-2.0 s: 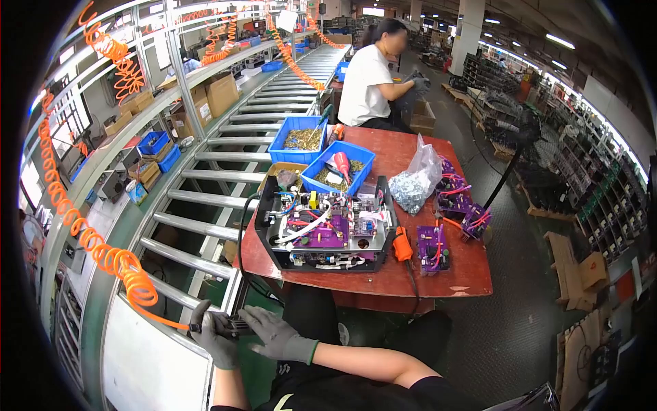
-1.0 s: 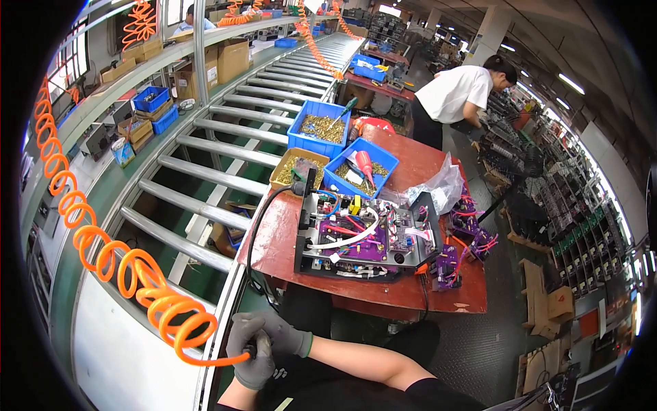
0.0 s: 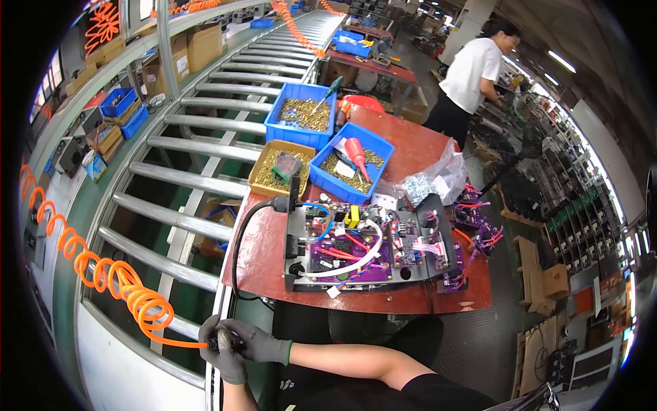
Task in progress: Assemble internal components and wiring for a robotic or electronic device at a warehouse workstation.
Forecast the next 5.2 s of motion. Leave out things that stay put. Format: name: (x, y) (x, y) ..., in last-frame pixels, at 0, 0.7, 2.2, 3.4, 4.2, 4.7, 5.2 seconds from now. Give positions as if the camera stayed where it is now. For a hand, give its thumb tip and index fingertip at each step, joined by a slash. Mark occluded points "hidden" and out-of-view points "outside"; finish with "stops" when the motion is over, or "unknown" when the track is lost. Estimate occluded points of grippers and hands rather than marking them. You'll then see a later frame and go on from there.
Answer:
black pneumatic screwdriver with orange coiled hose: (225, 341) (227, 328) (234, 332) stops
left hand: (222, 330)/(214, 317) (223, 319)/(215, 307) (306, 275)/(275, 242) (305, 287)/(286, 257) (300, 272)/(282, 249) (295, 268)/(275, 244) (292, 270)/(280, 250)
right hand: (230, 347)/(217, 324) (240, 335)/(226, 315) (408, 245)/(394, 235) (398, 251)/(392, 244) (396, 250)/(381, 242) (397, 271)/(379, 243) (400, 275)/(387, 260)

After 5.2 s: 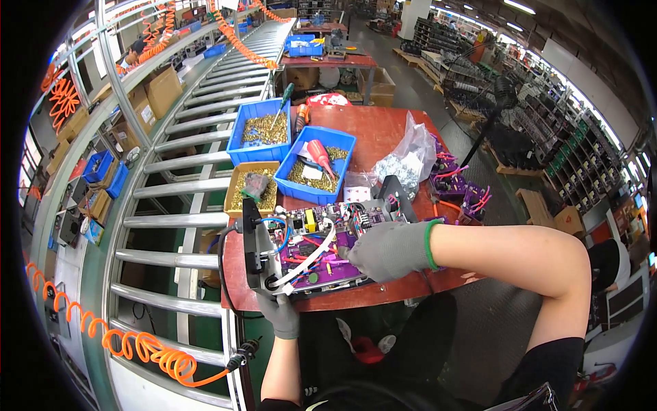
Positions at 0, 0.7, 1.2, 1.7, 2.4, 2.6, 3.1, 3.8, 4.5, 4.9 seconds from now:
right hand: (372, 268)/(359, 256) (366, 267)/(346, 250) (370, 268)/(357, 261) (371, 264)/(365, 255) (360, 252)/(343, 240) (357, 249)/(341, 239) (341, 245)/(328, 238) (339, 244)/(317, 238) (337, 241)/(306, 240) (334, 242)/(315, 244)

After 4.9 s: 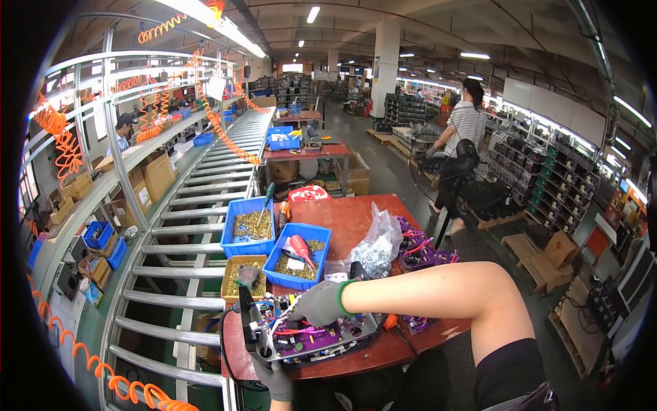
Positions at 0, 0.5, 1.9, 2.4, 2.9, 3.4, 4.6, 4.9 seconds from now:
left hand: (273, 356)/(252, 341) (277, 356)/(257, 345) (277, 358)/(255, 344) (274, 355)/(254, 340) (275, 359)/(254, 346) (275, 357)/(259, 345) (249, 334)/(247, 325) (258, 311)/(262, 305)
right hand: (315, 319)/(300, 322) (320, 311)/(294, 317) (318, 312)/(314, 315) (354, 332)/(330, 324) (343, 335)/(342, 329) (346, 334)/(345, 330) (340, 399)/(326, 393) (358, 410)/(343, 406)

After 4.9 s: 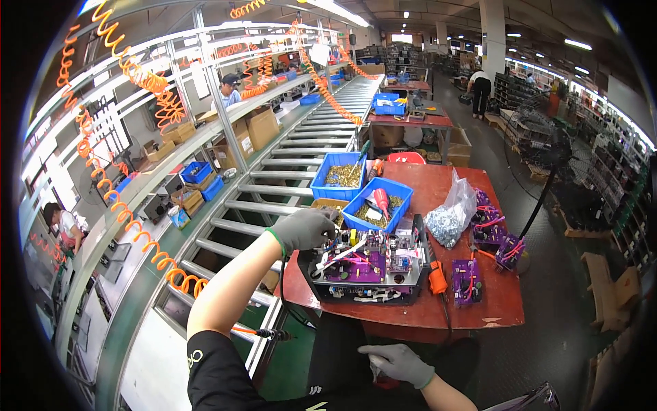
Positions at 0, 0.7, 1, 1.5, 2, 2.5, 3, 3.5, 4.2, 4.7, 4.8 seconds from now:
left hand: (323, 240)/(329, 236) (322, 250)/(327, 245) (325, 250)/(328, 245) (328, 246)/(331, 245) (331, 246)/(338, 242) (329, 248)/(326, 244) (324, 248)/(321, 245) (323, 248)/(320, 247) (328, 247)/(328, 247) stops
right hand: (371, 360)/(361, 350) (385, 370)/(375, 362) (383, 373)/(374, 366) (353, 258)/(355, 253) (344, 253)/(353, 250) (362, 246)/(366, 248) (403, 353)/(392, 356) (393, 355)/(385, 354) (389, 365)/(379, 363) (378, 373)/(368, 373) (377, 373)/(368, 373)

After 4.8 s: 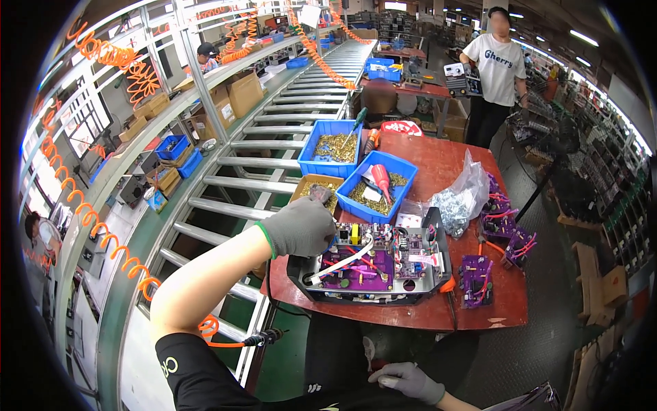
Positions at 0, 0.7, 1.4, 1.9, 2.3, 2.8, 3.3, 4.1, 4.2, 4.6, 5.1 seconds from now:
left hand: (322, 241)/(320, 239) (325, 241)/(319, 238) (325, 242)/(320, 239) (330, 239)/(326, 236) (325, 247)/(324, 239) (327, 250)/(326, 241) (327, 251)/(329, 242) (328, 255)/(333, 243) (326, 256)/(332, 244) (323, 256)/(327, 245) (314, 258)/(318, 246)
right hand: (380, 381)/(369, 379) (377, 379)/(366, 378) (391, 349)/(385, 341) (352, 249)/(353, 247) (354, 250)/(349, 248) (353, 253)/(355, 248) (351, 252)/(355, 249) (353, 253)/(358, 252) (351, 254)/(356, 252) (349, 253)/(354, 251) (341, 252)/(341, 244)

